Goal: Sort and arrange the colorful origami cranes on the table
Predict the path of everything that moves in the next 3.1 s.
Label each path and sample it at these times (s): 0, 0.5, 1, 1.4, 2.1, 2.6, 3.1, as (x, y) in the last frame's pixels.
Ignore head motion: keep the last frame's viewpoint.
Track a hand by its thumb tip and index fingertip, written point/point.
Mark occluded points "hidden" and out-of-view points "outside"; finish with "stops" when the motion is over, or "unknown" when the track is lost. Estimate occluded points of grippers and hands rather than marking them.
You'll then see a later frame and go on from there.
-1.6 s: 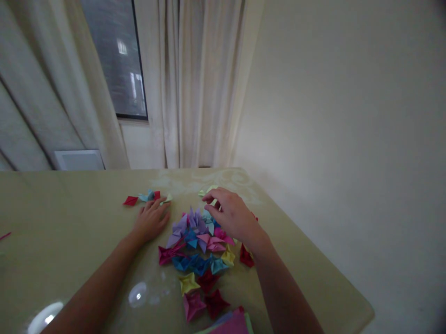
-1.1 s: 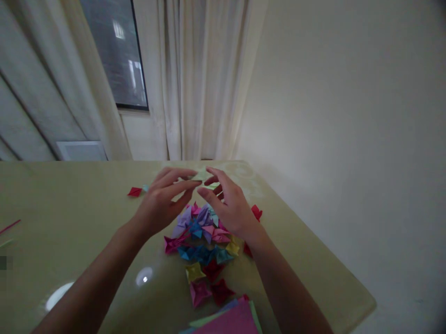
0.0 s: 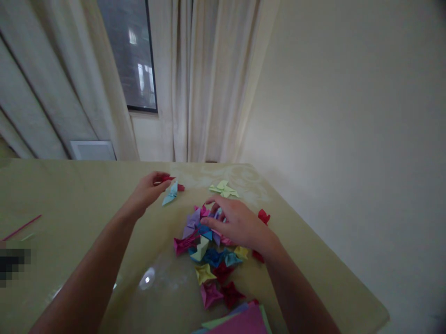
red origami crane: (167, 179) (219, 196) (220, 249) stops
light blue origami crane: (171, 193) (171, 193) (178, 198) (213, 189) (226, 213) stops
red origami crane: (180, 187) (180, 187) (180, 187) (180, 188) (180, 188) (188, 188) (189, 184)
left hand: (171, 181)/(171, 177) (196, 185)/(200, 181) (176, 195)/(178, 197) (209, 190)/(208, 185) (181, 199)/(180, 185) (181, 197)/(181, 192) (190, 199)/(195, 191)
right hand: (202, 222)/(205, 205) (220, 198)/(218, 199) (227, 202)/(234, 209) (216, 199)/(220, 188) (241, 183)/(241, 186) (261, 176)/(261, 180) (282, 168)/(281, 174)

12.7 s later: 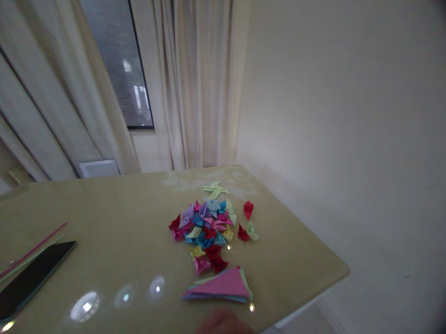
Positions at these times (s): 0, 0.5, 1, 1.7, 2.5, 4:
stack of folded paper triangles: (222, 286) (212, 291) (212, 269) (215, 218) (223, 220) (210, 224)

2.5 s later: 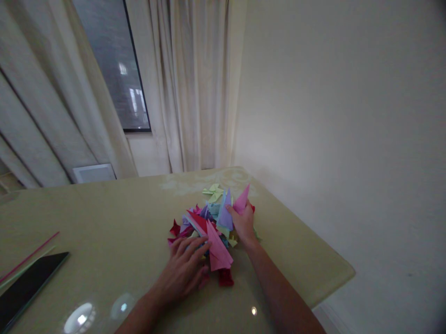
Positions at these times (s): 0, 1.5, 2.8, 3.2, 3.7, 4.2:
pile of colorful origami cranes: (208, 237) (209, 233) (204, 239) (201, 229) (195, 233) (209, 243)
stack of folded paper triangles: (224, 223) (211, 228) hidden hidden hidden hidden
left hand: (201, 263)/(210, 243) (201, 230)/(195, 209) (219, 211)/(219, 202) (193, 213)/(195, 208) (168, 245)/(171, 228) (209, 232)/(206, 205)
right hand: (228, 204)/(235, 202) (223, 213)/(230, 200) (177, 312)/(171, 281) (204, 241)/(203, 230) (206, 220)/(213, 206) (206, 214)/(206, 202)

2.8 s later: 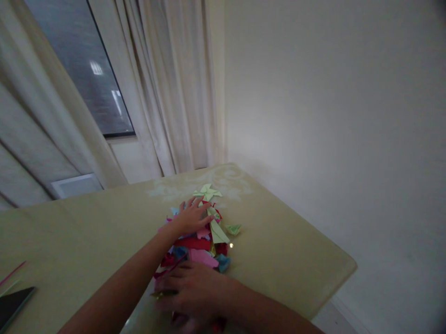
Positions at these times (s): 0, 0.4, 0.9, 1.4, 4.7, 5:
pile of colorful origami cranes: (197, 249) (194, 237) (186, 243) (201, 254) (192, 248) (187, 250)
left hand: (211, 216)/(210, 205) (182, 222)/(185, 214) (154, 262)/(158, 241) (200, 241)/(194, 211) (174, 249)/(176, 222) (171, 236)/(175, 221)
right hand: outside/(157, 307) (195, 252)/(193, 240) (197, 228)/(204, 210) (194, 223)/(194, 208) (271, 249)/(268, 233) (266, 254)/(257, 248)

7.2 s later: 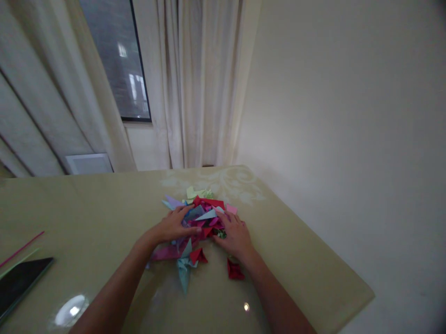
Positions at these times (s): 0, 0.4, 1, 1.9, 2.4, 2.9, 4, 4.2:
pile of colorful origami cranes: (199, 229) (205, 230) (197, 234) (193, 245) (198, 238) (201, 238) (196, 240) (199, 234)
large pale green origami piece: (198, 195) (198, 195) (198, 195) (164, 209) (167, 211) (167, 211) (153, 232) (160, 228)
right hand: (212, 237)/(216, 210) (220, 227)/(222, 209) (214, 226)/(224, 206) (172, 223)/(168, 227) (207, 258)/(208, 221) (201, 217)/(198, 208) (201, 235)/(197, 216) (218, 246)/(222, 210)

